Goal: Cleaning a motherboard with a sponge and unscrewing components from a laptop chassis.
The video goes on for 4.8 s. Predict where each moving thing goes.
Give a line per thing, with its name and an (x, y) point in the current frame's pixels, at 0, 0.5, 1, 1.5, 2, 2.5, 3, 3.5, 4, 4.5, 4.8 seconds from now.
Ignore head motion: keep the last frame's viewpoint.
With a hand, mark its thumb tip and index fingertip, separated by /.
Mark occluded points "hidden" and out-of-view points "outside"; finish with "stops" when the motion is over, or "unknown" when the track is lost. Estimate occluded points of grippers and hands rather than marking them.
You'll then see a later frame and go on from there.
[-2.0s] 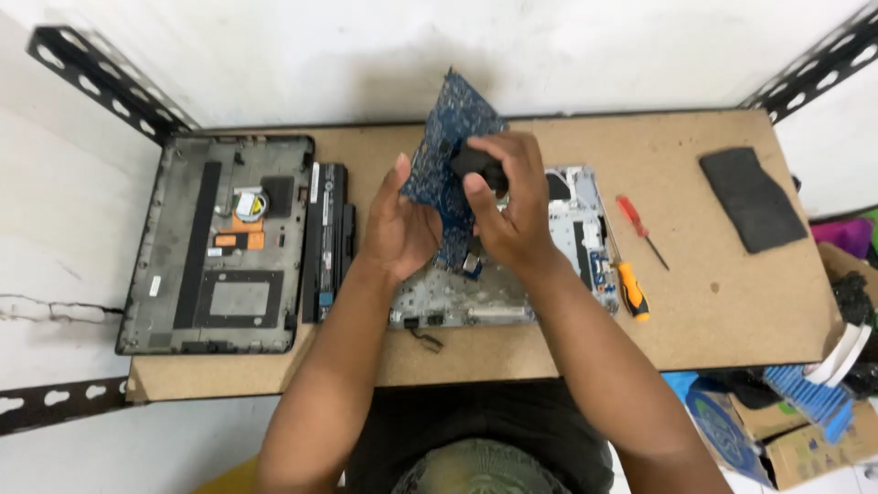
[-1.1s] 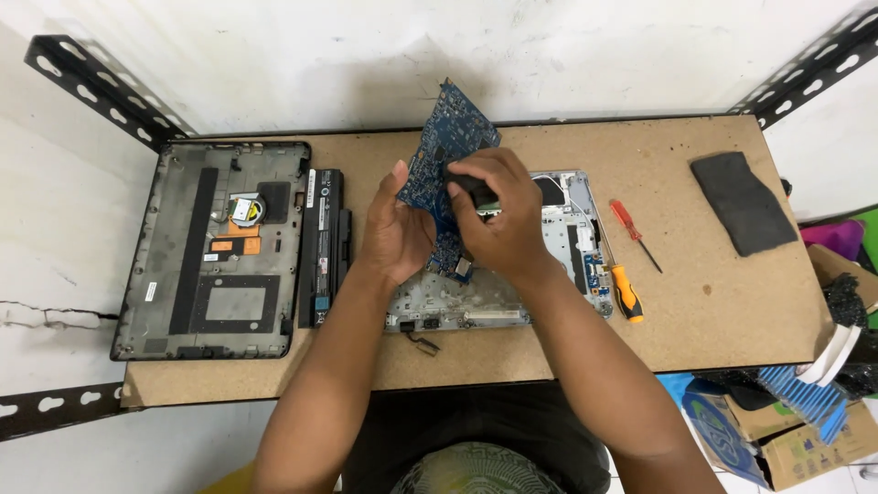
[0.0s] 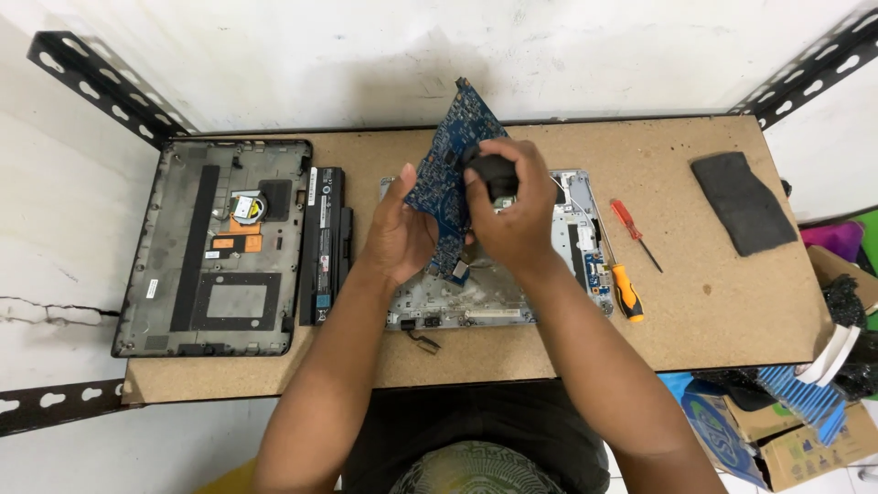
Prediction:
blue laptop motherboard: (451, 167) (458, 169) (469, 160) (459, 173) (456, 172) (475, 184) (472, 190) (471, 202) stops
dark grey sponge: (494, 174) (501, 169) (465, 206) (506, 172) (497, 180) (555, 153) (529, 171) (541, 171) (547, 171) stops
left hand: (407, 163)/(464, 162) (419, 168)/(469, 169) (413, 167)/(467, 175) (410, 162)/(473, 166) (409, 164)/(464, 162) (425, 184)/(478, 184) (432, 192)/(482, 186) (427, 202)/(481, 205) stops
right hand: (476, 170)/(482, 148) (485, 161)/(493, 142) (447, 204)/(459, 180) (485, 167)/(495, 148) (477, 173)/(487, 163) (535, 141)/(553, 128) (518, 161)/(510, 149) (501, 163)/(529, 126) (507, 160)/(532, 136) (509, 158)/(532, 136) (514, 155)/(533, 130)

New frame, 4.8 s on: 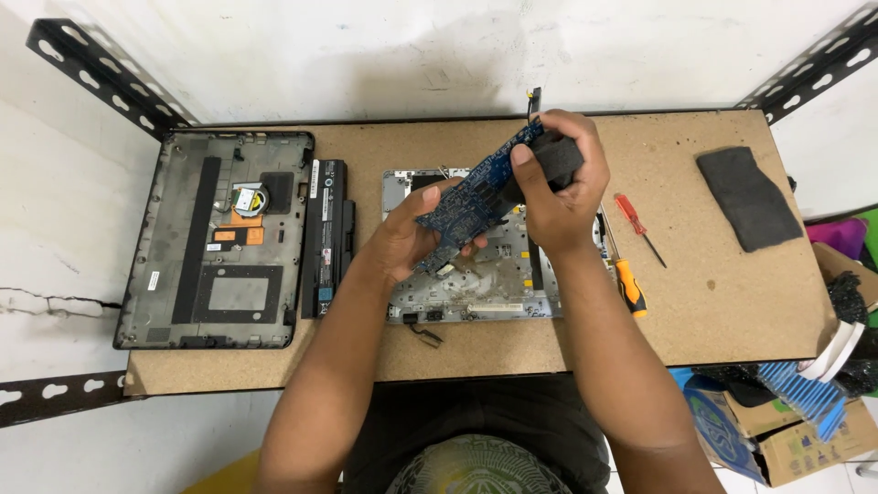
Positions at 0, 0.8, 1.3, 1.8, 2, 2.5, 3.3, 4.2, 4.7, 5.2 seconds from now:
blue laptop motherboard: (479, 195) (479, 195) (480, 197) (480, 198) (477, 187) (475, 188) (473, 186) (473, 187) (475, 188) (470, 178)
dark grey sponge: (554, 162) (557, 162) (558, 163) (560, 165) (568, 160) (568, 160) (574, 157) (567, 160) (568, 160) (543, 153)
left hand: (436, 194)/(488, 200) (437, 198)/(490, 199) (442, 204)/(489, 201) (439, 200)/(491, 198) (426, 187)/(481, 189) (422, 187)/(478, 186) (420, 180)/(479, 187) (420, 179)/(479, 188) (423, 184)/(480, 189) (432, 177)/(485, 178)
right hand: (520, 145)/(539, 119) (520, 145)/(540, 124) (523, 146)/(543, 127) (525, 145)/(543, 126) (536, 140)/(546, 115) (533, 144)/(538, 126) (548, 138)/(547, 122) (535, 137)/(540, 132) (536, 135)/(542, 131) (555, 139)/(556, 118)

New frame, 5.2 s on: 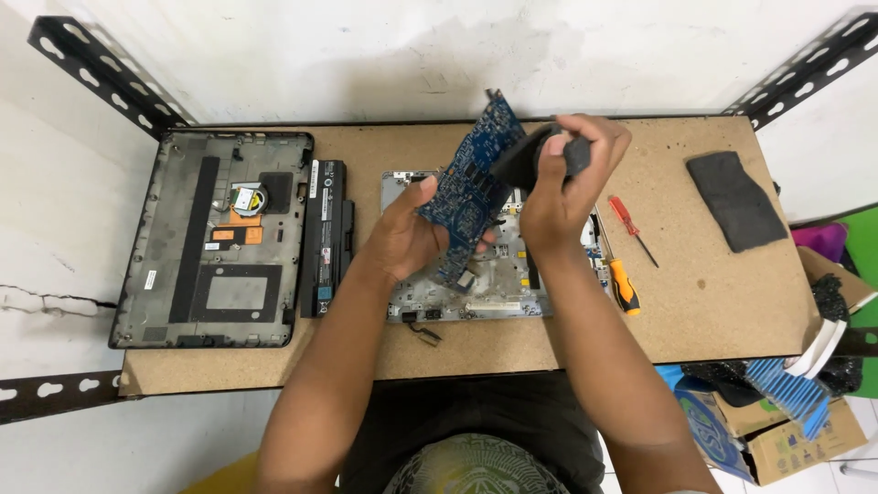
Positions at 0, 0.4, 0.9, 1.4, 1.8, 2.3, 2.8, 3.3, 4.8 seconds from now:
blue laptop motherboard: (473, 178) (450, 155) (452, 146) (468, 159) (467, 153) (454, 145) (444, 144) (437, 145) (459, 156)
dark grey sponge: (545, 154) (491, 170) (479, 173) (520, 169) (461, 227) (470, 263) (506, 235) (505, 235) (516, 248)
left hand: (437, 176)/(488, 178) (424, 166)/(457, 140) (409, 172)/(440, 167) (436, 157)/(477, 164) (419, 160)/(462, 166) (397, 146)/(462, 150) (379, 130)/(438, 123) (383, 143)/(440, 126) (438, 170)/(439, 165)
right hand: (557, 140)/(557, 121) (479, 160)/(476, 152) (469, 213)/(472, 208) (512, 177)/(517, 161) (459, 237)/(448, 223) (452, 263)/(433, 253) (499, 219)/(495, 225) (495, 228)/(512, 232) (489, 246)/(496, 232)

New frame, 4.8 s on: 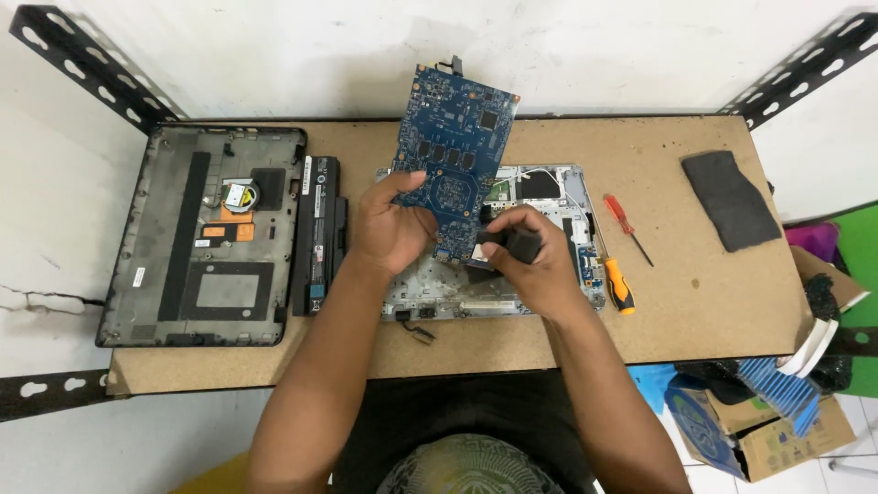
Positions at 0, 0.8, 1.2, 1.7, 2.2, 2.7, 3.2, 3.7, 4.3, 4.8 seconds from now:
blue laptop motherboard: (453, 155) (450, 153) (450, 154) (459, 157) (460, 154) (461, 152) (454, 150) (461, 154) (458, 152) (435, 145)
left hand: (432, 169)/(432, 164) (431, 162)/(434, 157) (428, 163)/(436, 160) (447, 177)/(445, 167) (449, 177)/(455, 154) (445, 183)/(453, 165) (443, 181)/(442, 160) (445, 189)/(449, 158) (443, 185)/(449, 156) (420, 153)/(417, 166)
right hand: (483, 247)/(490, 232) (496, 240)/(489, 230) (492, 234)/(493, 219) (484, 251)/(486, 222) (489, 249)/(492, 227) (490, 242)/(495, 234) (490, 242)/(499, 231) (485, 246)/(498, 237) (492, 234)/(497, 231) (496, 224)/(486, 225)

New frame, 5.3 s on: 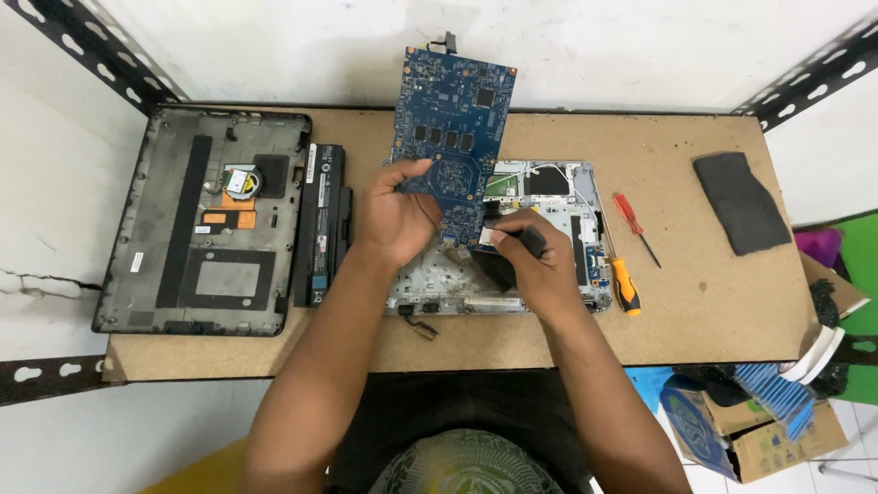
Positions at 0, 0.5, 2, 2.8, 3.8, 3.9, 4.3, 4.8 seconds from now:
left hand: (430, 163)/(420, 170) (438, 162)/(438, 154) (439, 163)/(432, 155) (448, 168)/(447, 151) (449, 166)/(443, 152) (449, 167)/(443, 154) (436, 157)/(421, 162) (436, 154)/(421, 156)
right hand: (498, 230)/(490, 230) (511, 223)/(497, 231) (499, 238)/(487, 237) (498, 237)/(491, 242) (512, 219)/(497, 242) (512, 218)/(497, 239) (489, 236)/(491, 241) (492, 235)/(492, 241)

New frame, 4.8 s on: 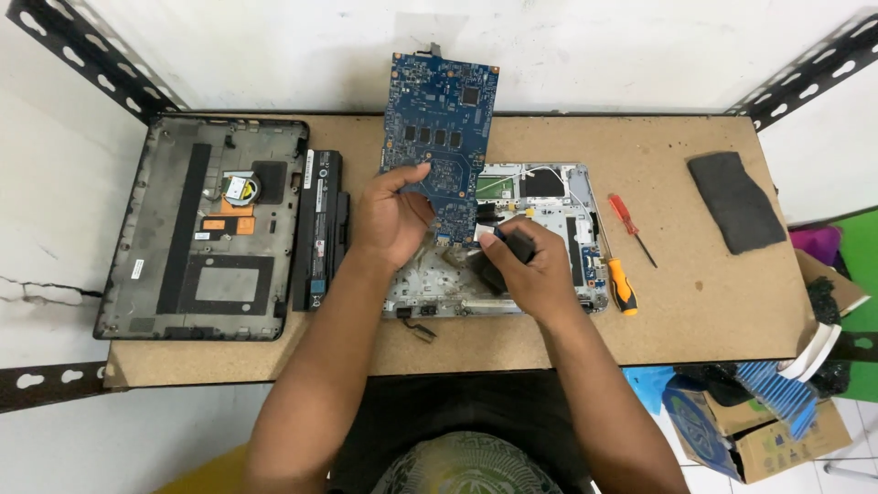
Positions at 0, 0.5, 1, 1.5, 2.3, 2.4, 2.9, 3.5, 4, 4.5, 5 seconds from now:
left hand: (432, 159)/(417, 161) (432, 163)/(420, 159) (438, 160)/(420, 156) (437, 163)/(417, 163) (435, 169)/(432, 144) (434, 171)/(434, 148) (438, 167)/(434, 151) (438, 174)/(436, 158) (435, 171)/(432, 153) (444, 173)/(438, 147) (450, 173)/(441, 147)
right hand: (488, 238)/(488, 245) (495, 240)/(487, 248) (499, 242)/(490, 248) (500, 244)/(490, 247) (494, 244)/(491, 243) (494, 246)/(491, 245) (491, 245)/(487, 243) (490, 250)/(485, 243) (494, 239)/(486, 236) (504, 229)/(490, 233) (499, 234)/(491, 237)

